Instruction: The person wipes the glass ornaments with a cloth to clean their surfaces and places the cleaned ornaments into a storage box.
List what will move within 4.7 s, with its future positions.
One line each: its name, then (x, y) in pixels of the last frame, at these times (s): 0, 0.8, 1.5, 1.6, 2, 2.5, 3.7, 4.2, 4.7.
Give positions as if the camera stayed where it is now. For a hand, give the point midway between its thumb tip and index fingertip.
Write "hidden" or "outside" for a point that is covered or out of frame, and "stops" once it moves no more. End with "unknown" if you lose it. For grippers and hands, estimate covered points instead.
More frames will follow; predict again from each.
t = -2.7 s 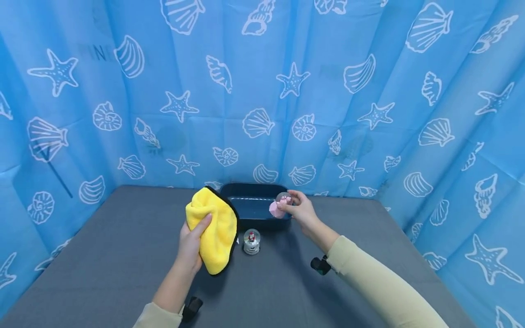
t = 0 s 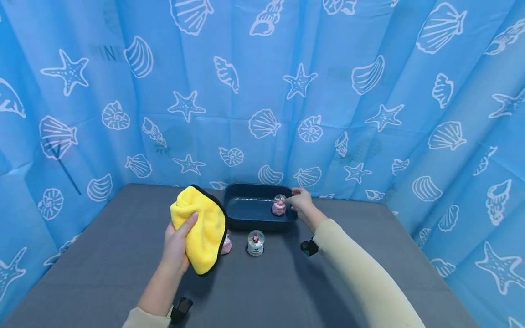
yellow cloth with black trim: (200, 229) (194, 226) (183, 223) (181, 221) (177, 220) (176, 221) (179, 223) (180, 224) (185, 224)
snow globe with white base: (256, 243) (256, 243) (256, 243) (256, 243) (256, 243) (256, 243) (256, 243) (257, 240) (264, 230)
left hand: (200, 211) (191, 208) (180, 205) (179, 204) (173, 203) (171, 204) (174, 206) (175, 207) (181, 207)
right hand: (293, 195) (295, 200) (280, 215) (277, 218) (270, 227) (264, 234) (259, 240) (261, 237) (266, 223)

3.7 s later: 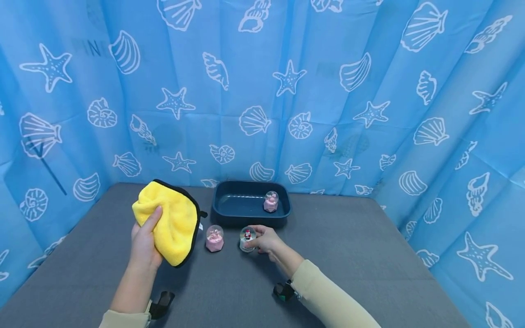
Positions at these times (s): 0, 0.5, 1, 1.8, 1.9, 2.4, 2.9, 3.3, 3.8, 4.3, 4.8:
yellow cloth with black trim: (169, 221) (170, 222) (175, 222) (210, 224) (213, 225) (224, 228) stops
snow globe with white base: (248, 240) (249, 236) (255, 226) (252, 218) (249, 220) (243, 228) (238, 226) (240, 222) (243, 219) (240, 221) (240, 224)
left hand: (164, 204) (165, 205) (171, 205) (208, 207) (213, 208) (228, 212) (230, 212) (224, 210) (225, 209) (232, 212) (223, 210)
right hand: (251, 237) (252, 233) (257, 220) (257, 211) (254, 214) (245, 220) (245, 221) (245, 219) (252, 216) (246, 219) (249, 220)

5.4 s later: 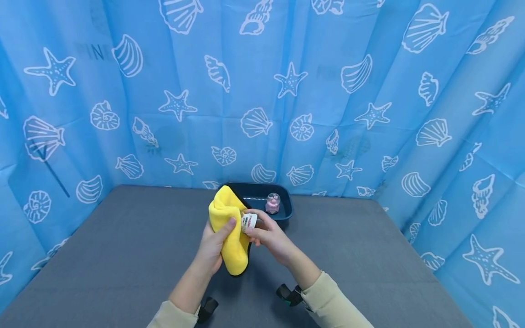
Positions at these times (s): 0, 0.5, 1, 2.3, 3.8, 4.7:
left hand: (235, 212) (230, 214) (225, 213) (234, 217) stops

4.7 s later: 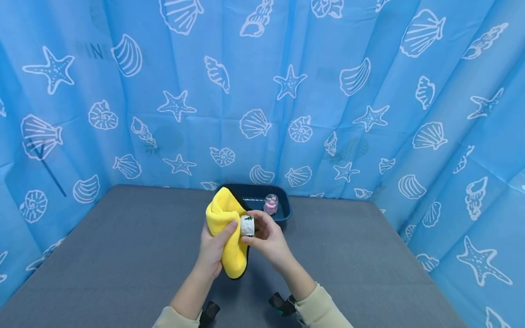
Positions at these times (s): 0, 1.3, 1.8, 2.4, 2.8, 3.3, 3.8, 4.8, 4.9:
snow globe with white base: (244, 225) (246, 223) (242, 223) (243, 228) (245, 229) (255, 225) (252, 229) (243, 233) (242, 233)
left hand: (233, 215) (223, 211) (231, 216) (232, 218) (223, 213) (223, 213) (235, 215) (230, 216) (227, 215)
right hand: (249, 225) (255, 221) (250, 221) (247, 224) (254, 222) (264, 214) (256, 217) (246, 228) (248, 229)

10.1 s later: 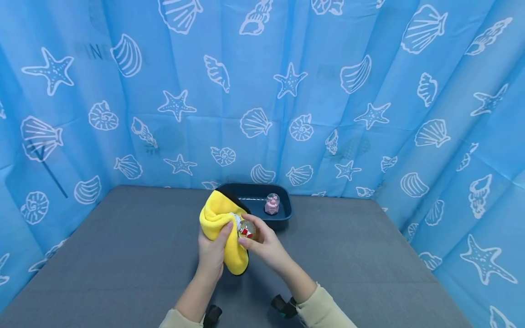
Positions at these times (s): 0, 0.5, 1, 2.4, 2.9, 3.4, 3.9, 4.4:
right hand: (245, 227) (247, 227) (249, 227) (250, 225) (248, 222) (255, 220) (260, 222) (262, 221)

